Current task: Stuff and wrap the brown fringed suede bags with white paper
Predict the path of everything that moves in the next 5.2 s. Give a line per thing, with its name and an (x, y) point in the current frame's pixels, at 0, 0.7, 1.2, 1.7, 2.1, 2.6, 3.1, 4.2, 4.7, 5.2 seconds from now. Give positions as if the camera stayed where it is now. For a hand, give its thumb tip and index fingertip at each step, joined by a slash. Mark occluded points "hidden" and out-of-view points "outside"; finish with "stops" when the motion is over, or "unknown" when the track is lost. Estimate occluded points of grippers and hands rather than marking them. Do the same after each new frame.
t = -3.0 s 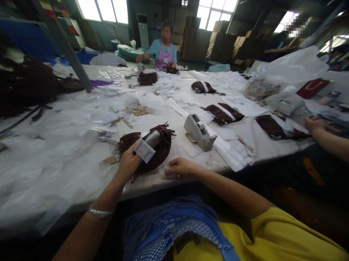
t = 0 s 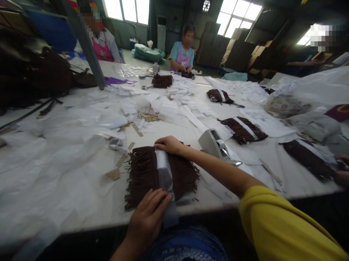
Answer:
brown fringed suede bag with white band: (162, 176) (165, 175) (168, 179) (167, 180) (166, 179) (167, 181) (169, 184) (163, 184) (164, 180) (165, 179)
white paper strip: (165, 181) (167, 188) (172, 213) (170, 210) (169, 213) (171, 220) (174, 223) (170, 186) (169, 179) (169, 181)
left hand: (158, 207)/(172, 196) (158, 207)/(173, 193) (160, 206)/(174, 195) (162, 211)/(175, 199) (166, 209)/(174, 199) (171, 210)/(177, 200) (171, 213)/(177, 201) (172, 213)/(170, 197) (168, 199)/(169, 184) (166, 193)/(172, 171)
right hand: (155, 146)/(154, 145) (181, 225)/(173, 218) (182, 233)/(175, 232) (184, 250)/(177, 249) outside outside outside (168, 169)/(171, 173) (163, 163)/(169, 164) (160, 157)/(168, 163)

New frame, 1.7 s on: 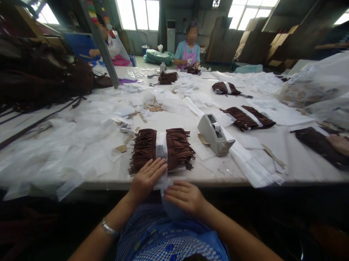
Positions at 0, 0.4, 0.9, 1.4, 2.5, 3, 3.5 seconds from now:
white paper strip: (163, 173) (162, 175) (163, 180) (165, 181) (164, 154) (164, 151) (165, 154)
left hand: (157, 173)/(167, 165) (160, 174)/(166, 164) (163, 174)/(168, 164) (164, 175)/(168, 165) (163, 174)/(161, 158) (161, 164)/(163, 153) (163, 165)/(168, 146)
right hand: (172, 202)/(166, 199) (168, 220)/(163, 216) (169, 226)/(164, 223) (172, 229)/(166, 226) (163, 142)/(166, 146) (161, 140)/(166, 142) (158, 135)/(165, 140)

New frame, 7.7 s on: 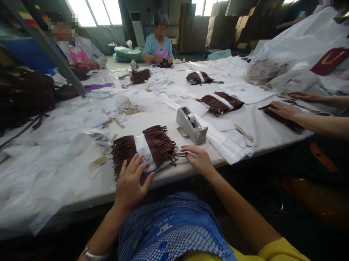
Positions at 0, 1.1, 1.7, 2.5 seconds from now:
left hand: (151, 173)/(150, 163) (119, 176)/(116, 162) (112, 184)/(111, 167) (147, 162)/(146, 149)
right hand: (187, 154)/(181, 150) (173, 154)/(169, 144) (178, 159)/(169, 146) (148, 165)/(144, 152)

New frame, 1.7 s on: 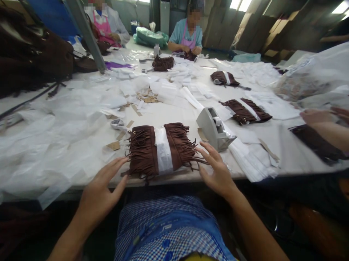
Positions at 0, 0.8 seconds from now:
left hand: (128, 175)/(129, 158) (165, 159)/(165, 144)
right hand: (201, 165)/(195, 148) (166, 163)/(163, 147)

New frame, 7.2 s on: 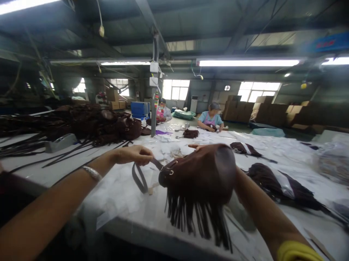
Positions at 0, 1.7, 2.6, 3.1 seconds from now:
brown fringed suede bag with long strap: (201, 178) (194, 165) (186, 167) (181, 168)
left hand: (155, 160)/(151, 164) (99, 163)/(91, 167) (137, 252)/(137, 254) (99, 230)/(92, 224)
right hand: (195, 154)/(192, 153) (210, 196)/(209, 200) outside/(134, 243) (140, 242)/(137, 258)

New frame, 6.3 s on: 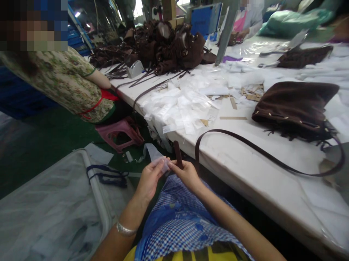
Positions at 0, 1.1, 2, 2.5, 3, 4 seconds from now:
brown fringed suede bag with long strap: (297, 110) (297, 111) (292, 114) (302, 112) (336, 110) (342, 119)
translucent white paper sleeve: (157, 156) (159, 163) (132, 154) (161, 161) (159, 172) (180, 165)
left hand: (163, 160)/(164, 157) (166, 160)/(166, 158) (153, 158)/(153, 154) (161, 166)/(161, 156) (162, 170)/(161, 170) (193, 160)/(186, 165)
right hand: (169, 163)/(168, 168) (168, 171)/(168, 186) (176, 165)/(170, 146) (173, 166)/(174, 170) (185, 170)/(189, 173) (200, 164)/(205, 166)

